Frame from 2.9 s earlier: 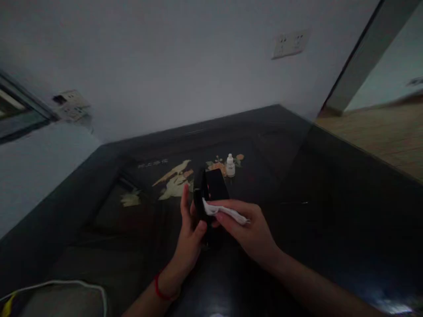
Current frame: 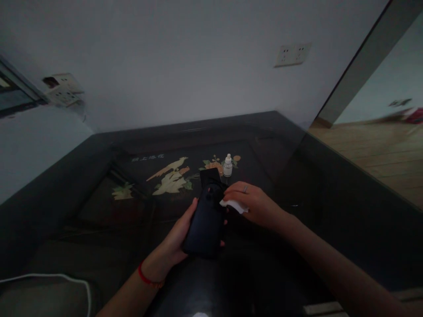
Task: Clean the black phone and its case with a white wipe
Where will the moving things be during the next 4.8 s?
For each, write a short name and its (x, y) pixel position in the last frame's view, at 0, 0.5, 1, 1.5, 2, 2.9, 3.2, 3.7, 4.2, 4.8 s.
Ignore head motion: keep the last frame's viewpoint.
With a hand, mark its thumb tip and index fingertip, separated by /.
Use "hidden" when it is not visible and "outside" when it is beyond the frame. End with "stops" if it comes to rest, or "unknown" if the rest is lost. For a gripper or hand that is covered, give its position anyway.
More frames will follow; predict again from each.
black phone case: (206, 220) (206, 220) (207, 221) (207, 230) (212, 241) (211, 230) (211, 231) (214, 235) (213, 236) (218, 234)
white wipe: (234, 205) (229, 244) (228, 255) (240, 215) (239, 216) (240, 209) (240, 212) (237, 223) (231, 232) (236, 211)
left hand: (199, 200)/(219, 209) (203, 202)/(218, 215) (203, 203)/(215, 215) (204, 204)/(224, 213) (210, 211)/(231, 226) (205, 207)/(217, 208) (206, 209)/(227, 221) (205, 208)/(230, 223) (208, 209)/(229, 225) (210, 211)/(235, 229)
right hand: (235, 205)/(223, 203) (223, 242)/(215, 240) (224, 243)/(219, 242) (237, 210)/(232, 210) (236, 213)/(232, 214) (239, 210)/(231, 206) (238, 212)/(230, 207) (238, 223)/(227, 216) (230, 239)/(220, 228) (239, 210)/(228, 206)

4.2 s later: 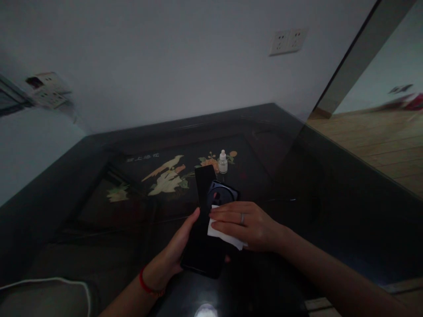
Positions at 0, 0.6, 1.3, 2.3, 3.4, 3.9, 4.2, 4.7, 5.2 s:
black phone case: (208, 236) (212, 234) (214, 238) (210, 234) (213, 236) (210, 225) (217, 235) (215, 234) (215, 232)
white wipe: (223, 232) (228, 210) (220, 226) (225, 217) (225, 217) (230, 222) (231, 211) (223, 219) (214, 236)
left hand: (202, 208)/(224, 223) (204, 210)/(229, 227) (205, 210)/(228, 225) (200, 209)/(224, 221) (205, 210)/(228, 226) (200, 210)/(208, 196) (208, 215)/(221, 210) (203, 210)/(228, 223) (204, 208)/(222, 219)
right hand: (223, 239)/(212, 229) (232, 209)/(221, 205) (225, 224)/(213, 217) (229, 219)/(218, 213) (232, 218)/(219, 209) (231, 219)/(217, 215) (234, 209)/(217, 202) (228, 218)/(214, 210) (218, 238)/(206, 229)

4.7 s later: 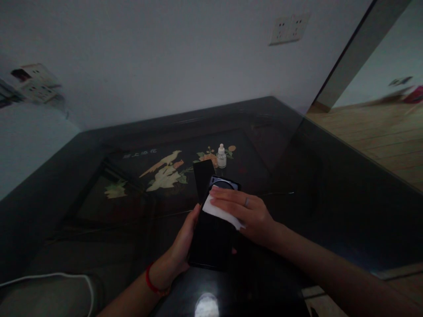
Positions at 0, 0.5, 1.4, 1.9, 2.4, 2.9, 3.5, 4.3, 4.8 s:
black phone case: (214, 228) (213, 226) (206, 216) (202, 217) (201, 213) (199, 211) (201, 213) (200, 211) (202, 216)
white wipe: (221, 212) (212, 229) (209, 262) (217, 227) (222, 212) (220, 217) (222, 216) (222, 223) (227, 201)
left hand: (202, 205)/(227, 217) (203, 203)/(221, 213) (196, 199)/(221, 208) (193, 198)/(216, 199) (191, 198)/(209, 195) (189, 196)/(208, 196) (194, 198)/(201, 191) (194, 195)/(200, 190) (193, 198)/(215, 205)
right hand: (227, 212)/(212, 204) (216, 231)/(205, 223) (213, 253)/(200, 247) (218, 231)/(208, 223) (224, 214)/(214, 206) (221, 216)/(212, 211) (227, 210)/(215, 208) (223, 221)/(213, 217) (233, 200)/(219, 194)

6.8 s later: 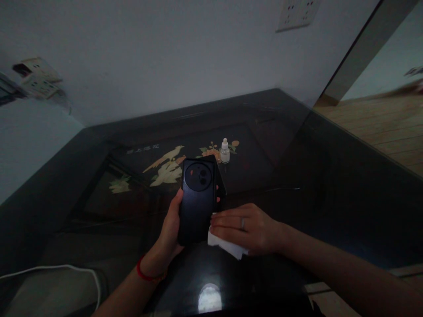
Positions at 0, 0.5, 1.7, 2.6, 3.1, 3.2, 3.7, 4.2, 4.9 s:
black phone case: (198, 202) (200, 202) (209, 207) (211, 208) (204, 205) (203, 210) (207, 211) (216, 224) (216, 225)
white wipe: (226, 244) (214, 268) (219, 267) (246, 185) (226, 210) (225, 219) (238, 196) (225, 211) (225, 206)
left hand: (184, 189)/(208, 186) (181, 192)/(209, 186) (192, 192)/(221, 197) (199, 193)/(212, 189) (197, 192)/(202, 183) (197, 196)/(203, 184) (199, 195)/(213, 186) (209, 199)/(228, 205) (208, 201)/(227, 206)
right hand: (226, 238)/(212, 232) (217, 265)/(200, 258) (223, 274)/(201, 262) (248, 183)/(235, 179) (224, 209)/(209, 206) (223, 218)/(207, 214) (238, 193)/(225, 190) (231, 208)/(215, 199) (233, 203)/(218, 193)

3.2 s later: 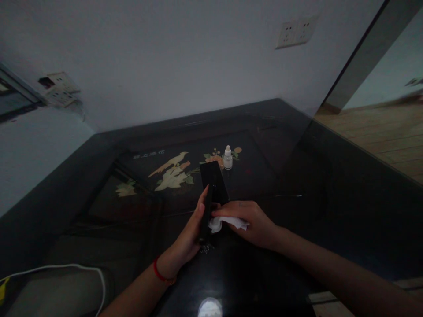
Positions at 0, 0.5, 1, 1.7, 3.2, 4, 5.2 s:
black phone case: (207, 214) (211, 216) (218, 229) (219, 230) (220, 227) (212, 223) (218, 229)
white wipe: (228, 223) (241, 201) (228, 215) (228, 211) (222, 235) (251, 190) (239, 194)
left hand: (202, 200)/(207, 189) (203, 200)/(216, 191) (212, 204)/(231, 210) (212, 206)/(230, 211) (205, 202)/(224, 206) (200, 200)/(230, 203) (209, 204)/(237, 218)
right hand: (226, 222)/(210, 218) (241, 198)/(229, 195) (234, 213)/(218, 203) (236, 208)/(222, 198) (228, 231)/(215, 224) (248, 195)/(238, 181) (241, 208)/(231, 186)

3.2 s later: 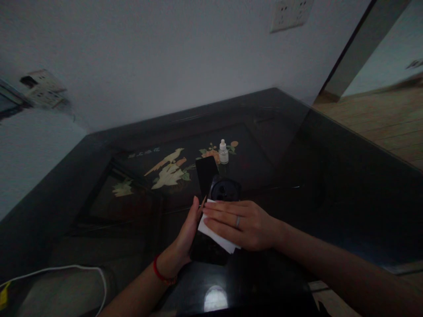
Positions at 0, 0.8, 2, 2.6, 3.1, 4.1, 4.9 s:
black phone case: (215, 223) (205, 220) (212, 225) (211, 224) (207, 219) hidden (211, 221)
white wipe: (215, 232) (244, 185) (231, 190) (218, 222) (229, 192) (214, 213) (213, 227)
left hand: (200, 198)/(220, 202) (193, 197)/(224, 199) (202, 201)/(232, 213) (202, 200)/(220, 207) (193, 195)/(221, 199) unknown
right hand: (221, 228)/(208, 221) (241, 190)/(230, 176) (234, 203)/(223, 182) (227, 220)/(212, 207) (229, 206)/(218, 192) (218, 221)/(204, 207) (215, 235)/(200, 224)

